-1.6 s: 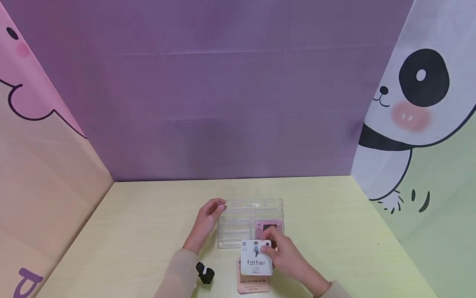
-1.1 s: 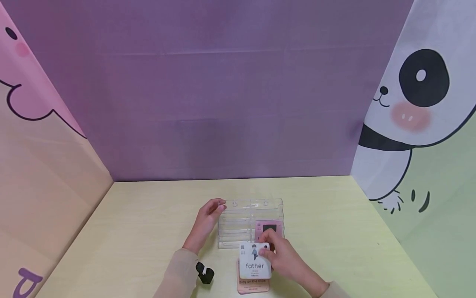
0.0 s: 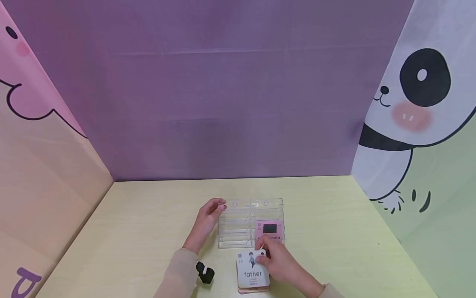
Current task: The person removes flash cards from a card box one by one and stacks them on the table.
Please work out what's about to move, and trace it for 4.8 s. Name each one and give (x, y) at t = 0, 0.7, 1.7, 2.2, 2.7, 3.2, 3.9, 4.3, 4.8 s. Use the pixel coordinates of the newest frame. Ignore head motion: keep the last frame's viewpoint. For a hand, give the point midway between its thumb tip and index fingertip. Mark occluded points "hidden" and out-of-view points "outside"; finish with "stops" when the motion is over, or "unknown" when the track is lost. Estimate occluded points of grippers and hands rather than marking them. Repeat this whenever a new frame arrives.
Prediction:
right hand: (249, 252) (249, 254) (248, 258) (248, 259) (248, 260) (248, 260) (253, 256) (256, 248) (261, 237)

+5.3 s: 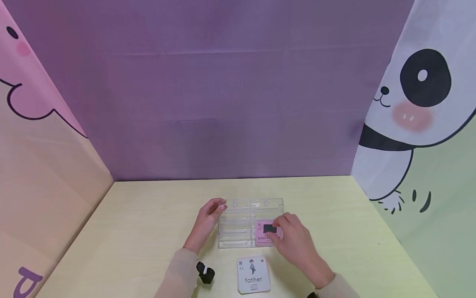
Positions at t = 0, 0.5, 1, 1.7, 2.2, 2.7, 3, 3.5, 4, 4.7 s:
right hand: (264, 229) (264, 223) (266, 222) (266, 225) (267, 224) (267, 226) (267, 225) (268, 222) (269, 218) (270, 215)

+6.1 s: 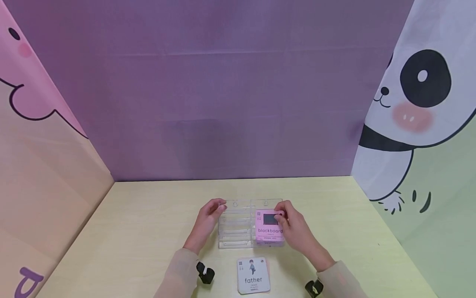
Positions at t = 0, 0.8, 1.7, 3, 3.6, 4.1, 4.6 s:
pink blackboard flash card: (270, 225) (267, 230) (263, 243) (257, 263) (255, 270) (254, 273) (254, 275)
right hand: (268, 211) (265, 216) (260, 226) (252, 245) (250, 251) (249, 255) (250, 257)

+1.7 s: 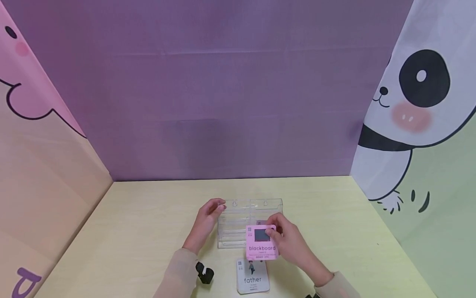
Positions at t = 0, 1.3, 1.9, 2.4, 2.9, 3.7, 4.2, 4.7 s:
pink blackboard flash card: (262, 243) (257, 264) (254, 270) (253, 273) stops
right hand: (259, 226) (251, 245) (249, 251) (248, 255) (249, 257) (248, 259) (249, 257) (257, 245)

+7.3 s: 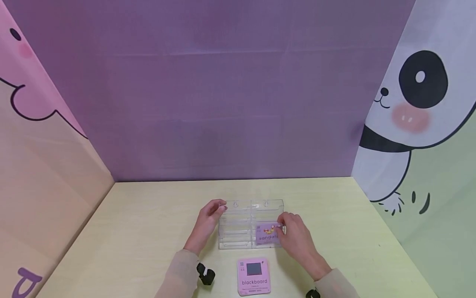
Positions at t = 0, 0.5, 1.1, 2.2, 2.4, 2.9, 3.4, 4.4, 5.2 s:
purple sandals flash card: (269, 234) (269, 230) (270, 226) (267, 230) (266, 231) (265, 233) (263, 237) (257, 248) (254, 258)
right hand: (270, 224) (270, 222) (270, 218) (268, 217) (267, 218) (266, 220) (264, 224) (257, 233) (254, 243)

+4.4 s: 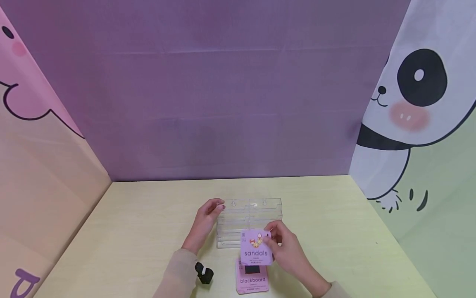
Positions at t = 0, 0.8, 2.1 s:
purple sandals flash card: (257, 248) (253, 258) (251, 272)
right hand: (257, 233) (253, 243) (250, 256)

